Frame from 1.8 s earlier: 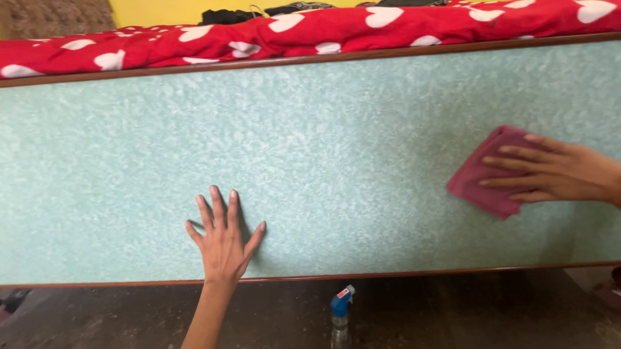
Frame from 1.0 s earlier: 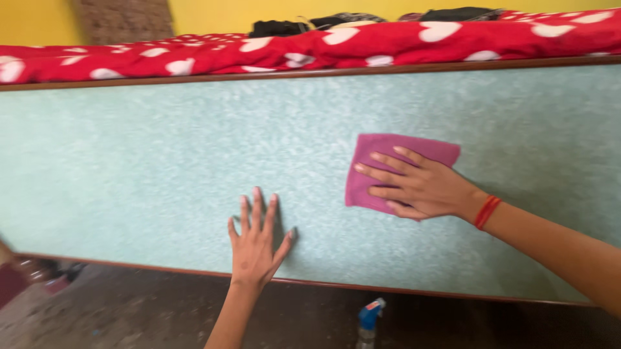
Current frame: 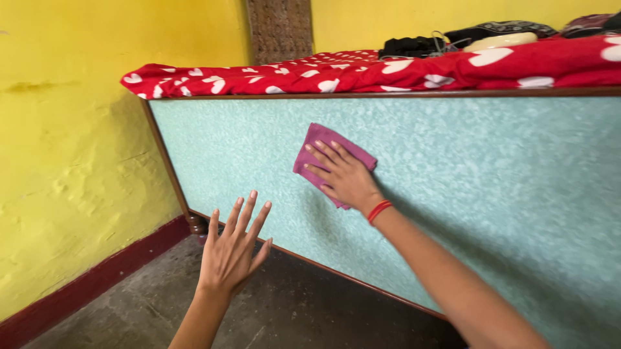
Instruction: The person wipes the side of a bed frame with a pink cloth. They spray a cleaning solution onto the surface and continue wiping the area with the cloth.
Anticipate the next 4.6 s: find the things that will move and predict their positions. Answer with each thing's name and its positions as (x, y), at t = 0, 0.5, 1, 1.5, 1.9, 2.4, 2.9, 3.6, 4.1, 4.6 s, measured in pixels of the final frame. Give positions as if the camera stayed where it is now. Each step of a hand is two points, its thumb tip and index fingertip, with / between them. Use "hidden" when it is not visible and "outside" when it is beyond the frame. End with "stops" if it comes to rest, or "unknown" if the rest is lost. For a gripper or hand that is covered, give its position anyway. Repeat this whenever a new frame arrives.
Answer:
pink cloth: (333, 165) (495, 169) outside outside (490, 143) (326, 133) (295, 129) outside outside (595, 130)
left hand: (271, 240)/(269, 200) (360, 233)/(355, 194) (435, 238)/(410, 192) (439, 239)/(410, 192) (437, 242)/(413, 190) (431, 247)/(412, 198) (412, 244)/(408, 202) (418, 261)/(419, 198) (417, 262)/(418, 199) (424, 271)/(415, 200)
right hand: (320, 189)/(304, 162) (474, 200)/(445, 171) outside outside (467, 173)/(440, 141) (321, 165)/(300, 137) (290, 160)/(269, 131) (585, 189)/(549, 143) outside (575, 170)/(521, 139)

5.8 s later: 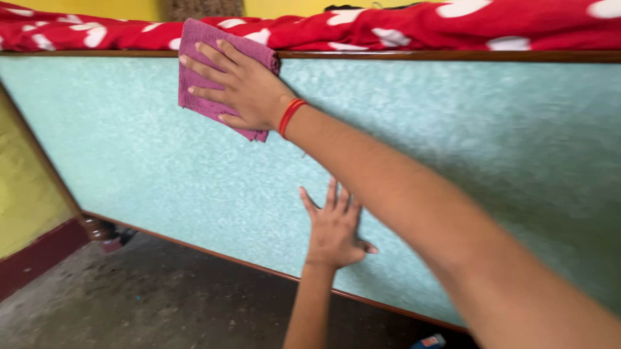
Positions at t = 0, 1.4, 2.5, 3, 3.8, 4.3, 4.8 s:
pink cloth: (227, 80) outside (211, 78) (359, 94) outside outside outside
left hand: (374, 255)/(361, 188) (376, 251)/(364, 180) (377, 225)/(359, 181) (374, 249)/(366, 177) (371, 244)/(358, 178) (535, 192)/(540, 138) outside
right hand: (220, 121)/(190, 90) outside/(605, 139) (211, 119)/(182, 94) (357, 141)/(320, 120) outside outside outside

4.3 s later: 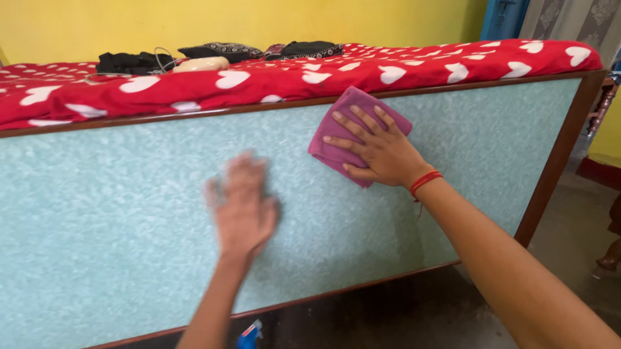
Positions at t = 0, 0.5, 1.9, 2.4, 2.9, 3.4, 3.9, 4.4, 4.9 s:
pink cloth: (358, 136) (498, 119) (369, 155) (498, 121) (493, 135) (397, 185) (519, 168) (366, 229) (530, 185)
left hand: (270, 200)/(258, 161) (333, 161)/(333, 130) (329, 166)/(335, 136) (328, 167)/(340, 137) (326, 170)/(336, 140) (330, 171)/(329, 139) (329, 172)/(327, 139) (328, 172)/(321, 140) (327, 204)/(315, 177)
right hand: (346, 168)/(329, 139) (473, 135)/(482, 100) (340, 180)/(337, 150) (469, 133)/(488, 99) (464, 134)/(497, 109) (381, 211)/(369, 187) (493, 166)/(523, 147) (352, 255)/(340, 235) (511, 183)/(540, 167)

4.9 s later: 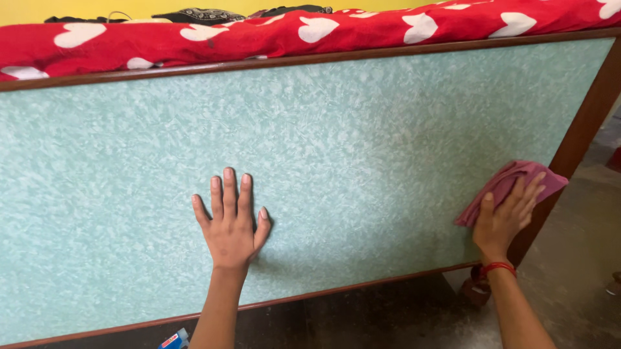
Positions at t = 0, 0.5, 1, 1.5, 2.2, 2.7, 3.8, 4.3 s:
pink cloth: (511, 193) (386, 225) (391, 235) (494, 215) (334, 274) (402, 258) (387, 267) (400, 265)
right hand: (489, 190)/(526, 172) (356, 237)/(374, 206) (367, 254)/(373, 226) (471, 212)/(503, 195) (314, 294)/(308, 269) (376, 269)/(388, 248) (380, 264)/(412, 258) (401, 250)/(427, 257)

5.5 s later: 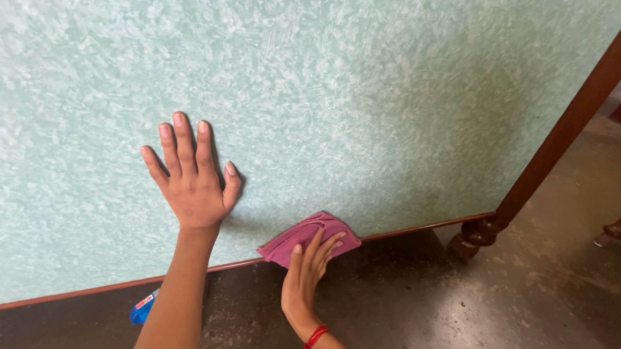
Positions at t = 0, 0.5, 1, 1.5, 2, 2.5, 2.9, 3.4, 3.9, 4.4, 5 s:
pink cloth: (309, 241) (383, 219) (468, 206) (383, 206) (252, 223) (343, 225) (192, 250) (128, 267) (248, 247) (197, 280) (157, 259)
clear spray bottle with blue nozzle: (144, 313) (144, 313) (144, 313) (144, 313) (144, 313) (144, 313) (144, 313) (144, 313) (144, 313) (144, 313) outside
left hand: (226, 160)/(200, 121) (225, 162)/(199, 123) (225, 162)/(199, 122) (225, 163)/(199, 124) (209, 192)/(209, 150) (73, 248)/outside (74, 254)/outside (68, 260)/outside (72, 259)/(2, 200) (122, 338)/(89, 309) (101, 333)/(97, 319)
right hand: (302, 244)/(329, 227) (380, 206)/(420, 211) (469, 196)/(495, 193) (366, 195)/(406, 189) (241, 252)/(219, 233) (345, 250)/(313, 238) (204, 281)/(152, 269) (142, 285)/(98, 289) (247, 270)/(218, 262) (196, 309)/(173, 298) (157, 301)/(130, 287)

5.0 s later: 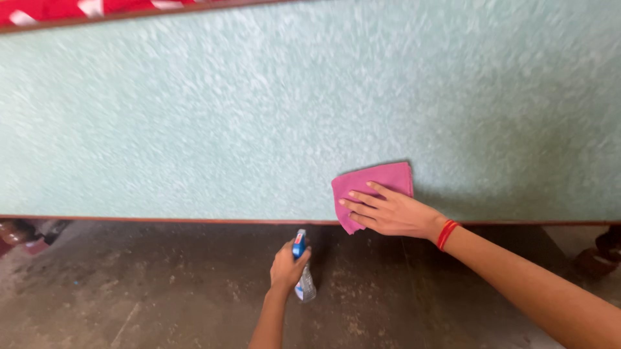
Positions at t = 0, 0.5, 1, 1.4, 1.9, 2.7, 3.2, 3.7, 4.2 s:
pink cloth: (372, 195) (321, 97) (283, 61) (308, 86) (304, 87) stops
clear spray bottle with blue nozzle: (303, 268) (201, 199) (167, 156) (162, 143) (157, 128) (160, 123) (161, 123) (161, 120) (181, 125)
left hand: (310, 249)/(302, 242) (195, 153)/(202, 159) (155, 87)/(164, 105) (151, 84)/(147, 94) (138, 57)/(148, 82) (97, 41)/(147, 75) (90, 45)/(145, 76) (93, 45)/(141, 72) (122, 43)/(163, 75)
right hand: (370, 225)/(352, 212) (324, 133)/(297, 123) (285, 95)/(260, 84) (304, 127)/(283, 106) stops

